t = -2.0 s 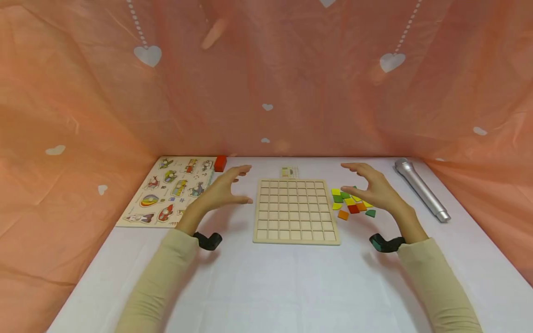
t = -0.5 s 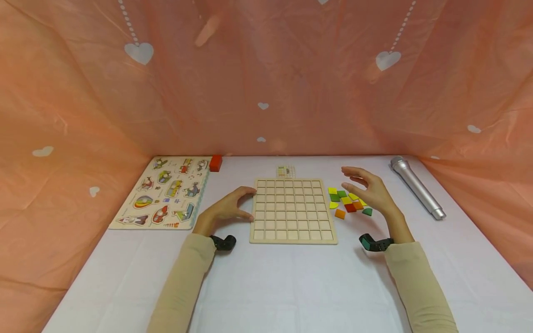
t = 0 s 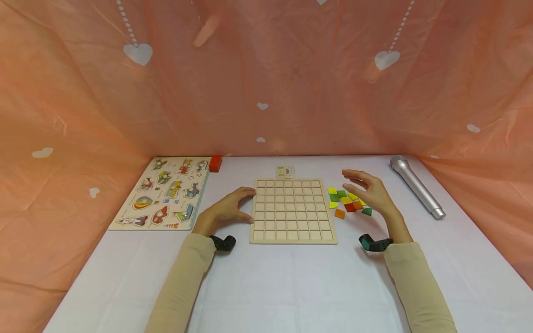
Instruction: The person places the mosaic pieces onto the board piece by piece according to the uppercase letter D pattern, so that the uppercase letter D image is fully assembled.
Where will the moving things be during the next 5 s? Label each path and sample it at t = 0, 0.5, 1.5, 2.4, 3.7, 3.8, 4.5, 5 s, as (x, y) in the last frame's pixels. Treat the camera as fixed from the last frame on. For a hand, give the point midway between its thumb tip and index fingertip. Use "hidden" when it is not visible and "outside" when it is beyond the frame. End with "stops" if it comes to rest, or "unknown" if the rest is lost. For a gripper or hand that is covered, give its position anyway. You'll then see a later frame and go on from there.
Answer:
light green square tile: (341, 193) (341, 193) (341, 194) (342, 191) (276, 186) (272, 188) stops
right hand: (341, 179) (341, 183) (339, 191) (338, 190) (270, 186) (266, 187) stops

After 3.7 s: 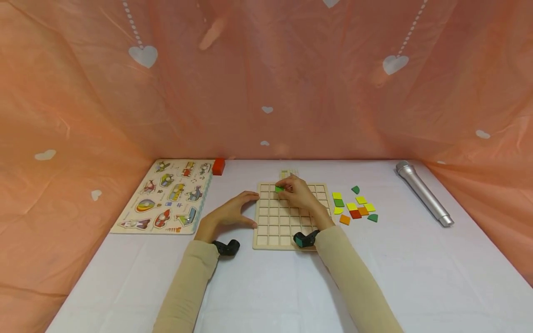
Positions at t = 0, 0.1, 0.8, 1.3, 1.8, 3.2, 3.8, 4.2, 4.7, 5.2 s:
light green square tile: (339, 203) (339, 203) (339, 203) (339, 203) (339, 203) (340, 203) (327, 191) (296, 190) (283, 194) (283, 195)
right hand: (274, 190) (270, 191) (268, 194) (268, 194) (285, 190) (336, 203) (322, 193) (291, 191) (278, 194) (278, 194)

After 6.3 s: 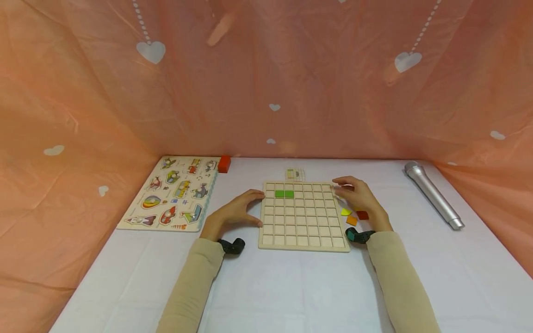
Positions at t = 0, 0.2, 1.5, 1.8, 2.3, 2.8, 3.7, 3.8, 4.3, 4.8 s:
yellow square tile: (343, 195) (343, 195) (302, 190) (298, 194) stops
dark green quarter-circle tile: (363, 190) (363, 190) (363, 190) (363, 190) (363, 190) (363, 190) (357, 190) (356, 190) (353, 190) (346, 190)
right hand: (331, 187) (336, 191) (297, 190) (293, 193) (294, 193) (294, 194) (355, 180) (358, 183) (348, 188) (341, 190)

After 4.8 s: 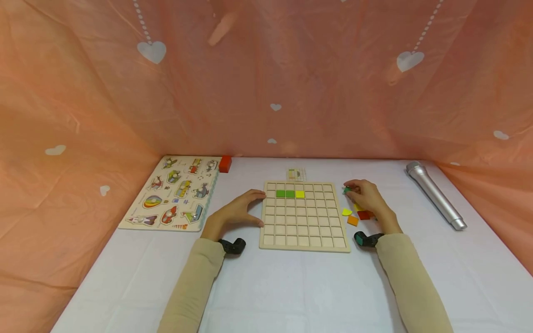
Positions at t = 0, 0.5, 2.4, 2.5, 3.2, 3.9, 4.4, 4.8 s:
dark green quarter-circle tile: (347, 190) (323, 192) (310, 202) stops
red square tile: (364, 215) (364, 215) (364, 215) (364, 215) (364, 215) (364, 216) (364, 217) (346, 208)
right hand: (342, 190) (318, 192) (307, 203) (308, 202) (356, 210) (361, 218) (360, 218) (342, 209)

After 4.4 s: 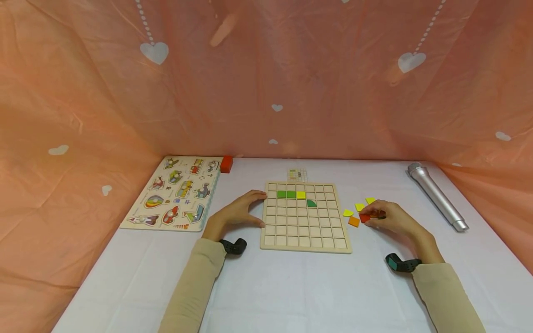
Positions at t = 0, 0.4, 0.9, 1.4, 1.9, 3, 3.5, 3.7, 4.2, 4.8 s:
red square tile: (365, 217) (348, 208) (316, 209) (313, 210) stops
right hand: (361, 219) (343, 210) (312, 209) (309, 212) (308, 213) (373, 209) (378, 220) (378, 220) (376, 217) (381, 213)

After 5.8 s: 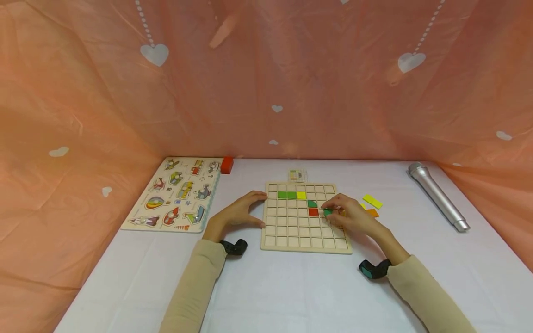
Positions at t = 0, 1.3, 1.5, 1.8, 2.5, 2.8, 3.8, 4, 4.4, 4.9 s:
dark green quarter-circle tile: (327, 213) (314, 221) (313, 221) (313, 221) (313, 221) (313, 221) (313, 221) (313, 221) (313, 221) hidden
yellow quarter-circle tile: (348, 213) (348, 213) (348, 213) (348, 213) (348, 213) (348, 213) (348, 212) (348, 212) (349, 212) (314, 220)
right hand: (322, 214) (310, 222) (310, 220) (330, 204) (373, 195) (375, 198) (344, 213) (344, 215) (344, 213) (310, 224)

